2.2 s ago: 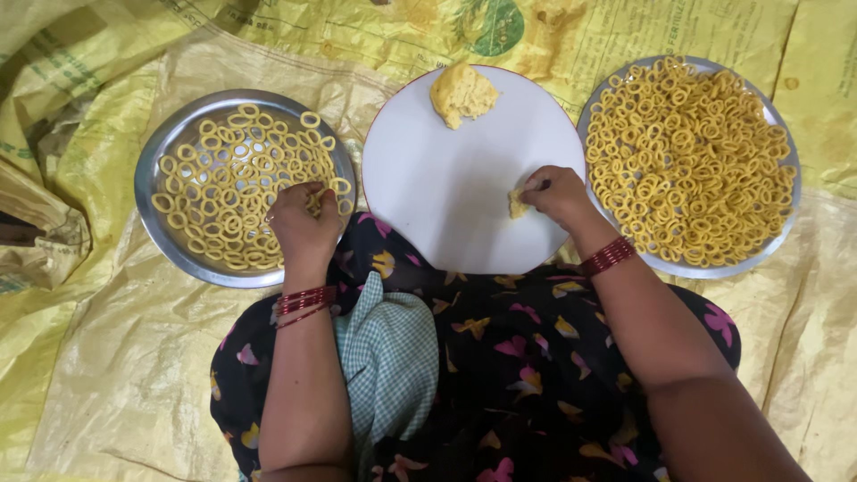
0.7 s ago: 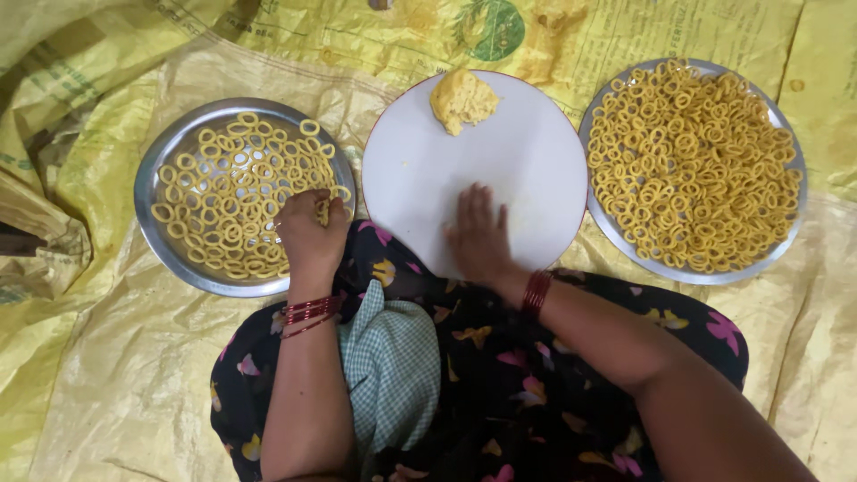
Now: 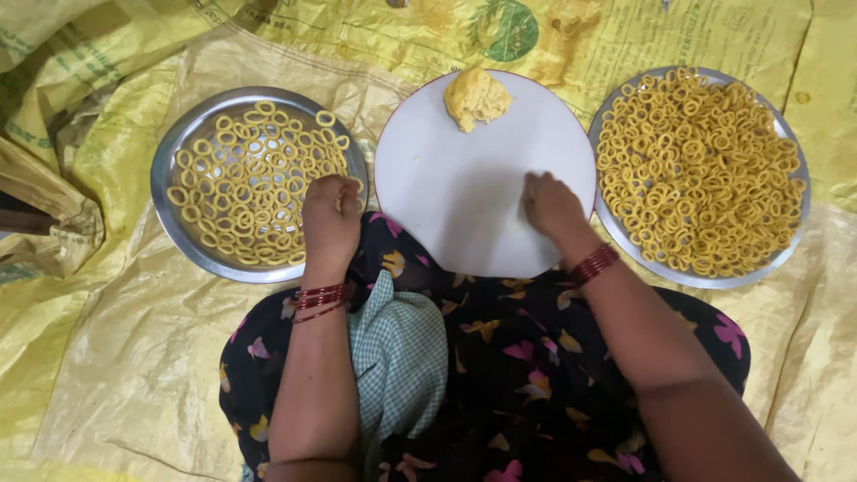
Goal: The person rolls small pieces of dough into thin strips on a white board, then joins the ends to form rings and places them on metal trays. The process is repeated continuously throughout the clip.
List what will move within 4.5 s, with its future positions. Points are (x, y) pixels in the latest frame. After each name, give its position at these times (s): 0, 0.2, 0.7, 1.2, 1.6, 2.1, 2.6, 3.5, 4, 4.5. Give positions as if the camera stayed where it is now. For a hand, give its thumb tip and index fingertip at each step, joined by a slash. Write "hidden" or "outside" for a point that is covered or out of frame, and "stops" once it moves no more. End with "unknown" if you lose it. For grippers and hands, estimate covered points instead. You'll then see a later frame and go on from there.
small dough piece rolled into a thin strip: hidden (527, 190) (545, 195) (500, 204) (508, 200) (514, 211) hidden hidden hidden (509, 216)
left hand: (354, 186)/(352, 180) (439, 305)/(459, 267) (483, 431)/(497, 429) (442, 263)/(444, 262) (429, 224)/(427, 223) (425, 221)/(420, 219) (426, 224)/(419, 222) (443, 259)/(435, 231) stops
right hand: (531, 198)/(532, 188) (525, 199)/(529, 182) (544, 184)/(550, 176) (501, 210)/(507, 197) (515, 204)/(521, 194) (510, 207)/(526, 202) (470, 223)/(499, 186) (474, 205)/(502, 172) (493, 140)/(530, 104) (570, 141)/(567, 141)

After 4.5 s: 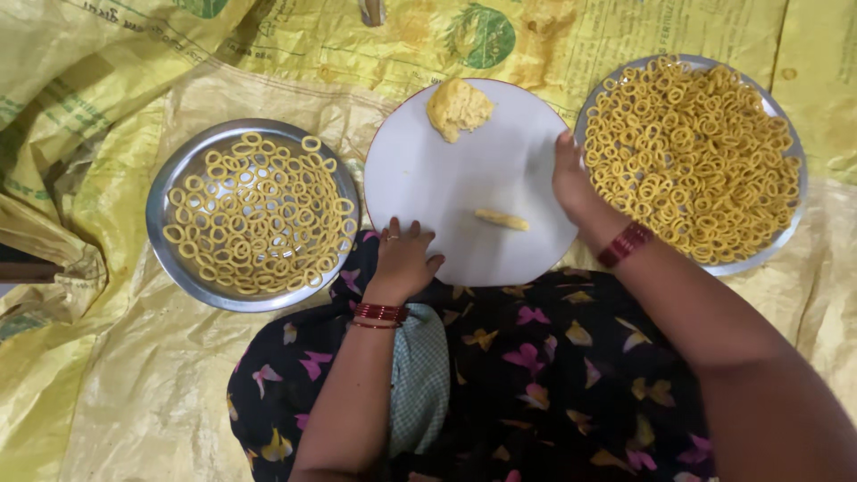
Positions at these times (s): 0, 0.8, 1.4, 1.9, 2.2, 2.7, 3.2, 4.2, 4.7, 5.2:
small dough piece rolled into a thin strip: (502, 218) (492, 209) (533, 269) (525, 277) (527, 277) (534, 278) (514, 200) (546, 183) (518, 190) (481, 217)
left hand: (441, 261)/(432, 234) (447, 248)/(439, 226) (505, 261)/(522, 252) (496, 257)/(504, 264) (499, 257)/(496, 260) (508, 259)/(499, 245) (396, 204)/(401, 204) (379, 206)/(389, 204) (382, 208)/(388, 204) (482, 250)/(465, 222)
right hand: (557, 140)/(556, 139) (497, 223)/(501, 206) (551, 274)/(539, 259) (544, 277)/(530, 267) (546, 270)/(529, 265) (548, 246)/(531, 264) (526, 193)/(526, 190) (550, 173)/(586, 150) (506, 200)/(530, 169) (483, 224)/(482, 205)

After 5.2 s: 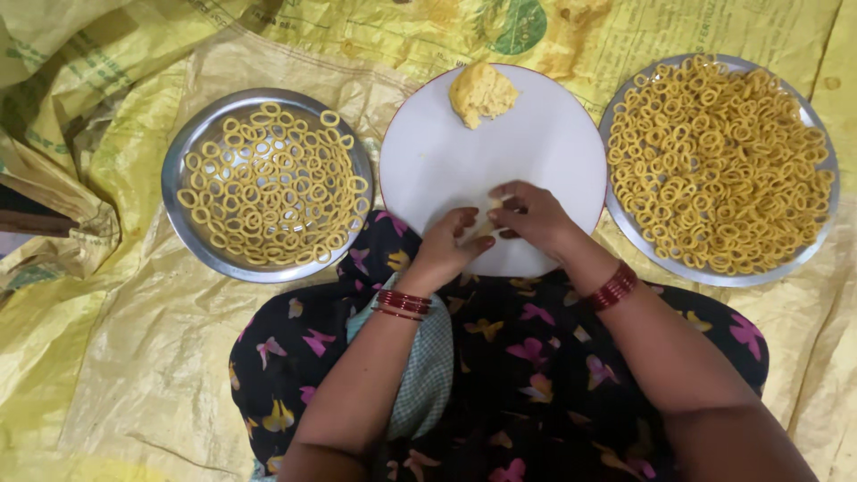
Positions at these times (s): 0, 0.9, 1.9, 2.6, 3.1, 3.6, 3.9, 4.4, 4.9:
small dough piece rolled into a thin strip: (493, 208) (538, 185) (521, 213) (518, 216) (521, 208) (523, 201) (525, 197) (510, 201) (516, 198)
short thick dough strip: (478, 228) (446, 182) stops
left hand: (491, 241)/(476, 212) (431, 193)/(430, 185) (427, 198)/(423, 186) stops
right hand: (494, 215)/(495, 195) (529, 192)/(541, 180) (479, 253)/(514, 211) (472, 252)/(503, 213) (486, 222)/(518, 181) (505, 195)/(534, 156) (539, 164)/(536, 154) (470, 243)/(505, 204) (478, 236)/(506, 196)

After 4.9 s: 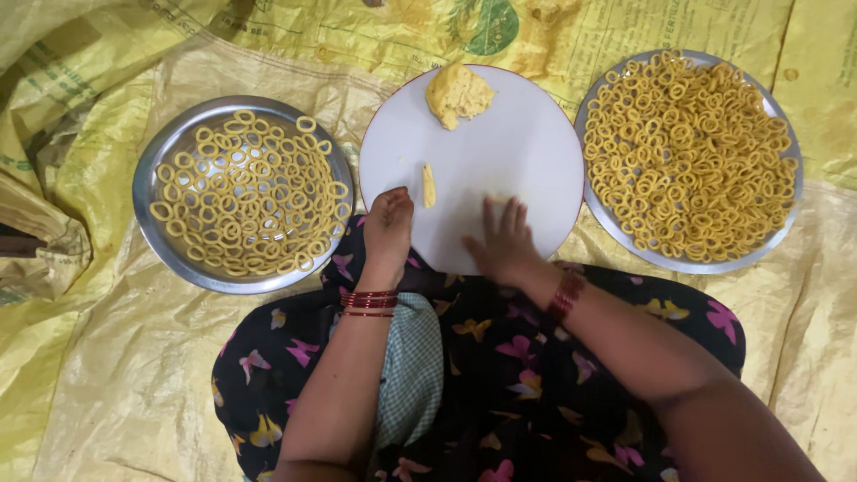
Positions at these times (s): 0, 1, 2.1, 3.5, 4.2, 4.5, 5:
right hand: (463, 239)/(490, 198) (466, 227)/(491, 189) (454, 253)/(470, 209) (458, 249)/(470, 207) (445, 228)/(455, 188) (440, 236)/(456, 194) (440, 226)/(452, 187)

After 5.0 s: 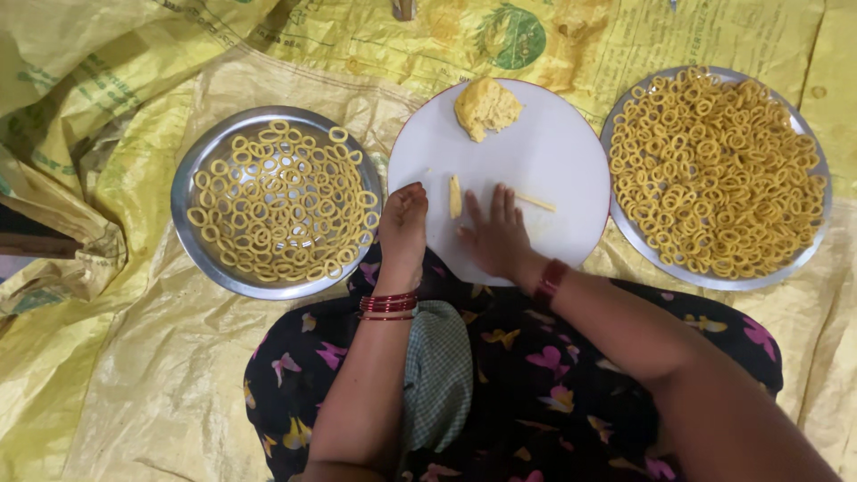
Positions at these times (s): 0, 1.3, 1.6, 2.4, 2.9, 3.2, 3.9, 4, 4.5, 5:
small dough piece rolled into a thin strip: (528, 199) (543, 189) (528, 203) (531, 197) (530, 199) (540, 183) (539, 180) (532, 188) (542, 180) (531, 194)
right hand: (461, 229)/(473, 191) (494, 191)/(522, 154) (478, 249)/(496, 210) (483, 231)/(502, 192) (484, 239)/(505, 201) (502, 211)/(522, 173) (515, 208)/(540, 171) (503, 229)/(525, 192) (525, 199)/(559, 163) (500, 235)/(526, 198)

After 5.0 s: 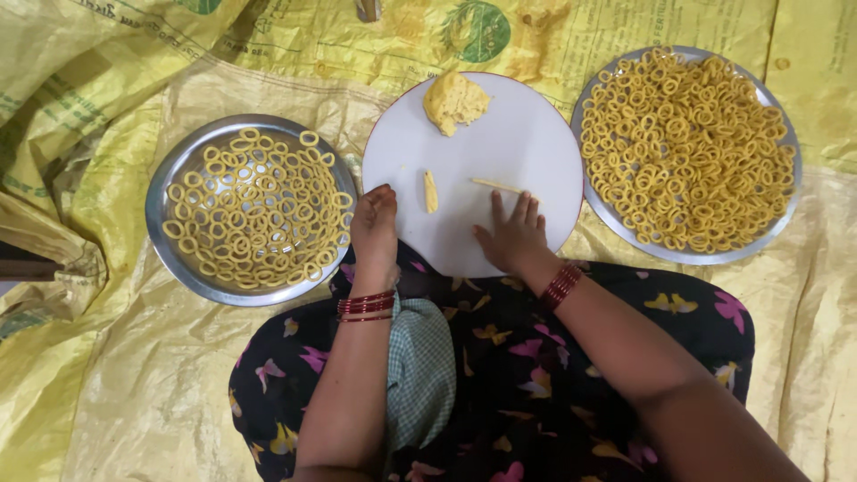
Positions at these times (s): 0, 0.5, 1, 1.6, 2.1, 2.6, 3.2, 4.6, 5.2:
small dough piece rolled into a thin strip: (502, 186) (506, 189) (516, 170) (510, 171) (507, 188) (508, 178) (514, 170) (503, 194) (501, 191)
right hand: (475, 229)/(498, 190) (471, 231)/(494, 195) (481, 198)/(503, 161) (486, 197)/(509, 160) (475, 232)/(505, 192) (486, 218)/(513, 180) (474, 195)/(497, 153) (442, 230)/(458, 186) (433, 216)/(448, 172)

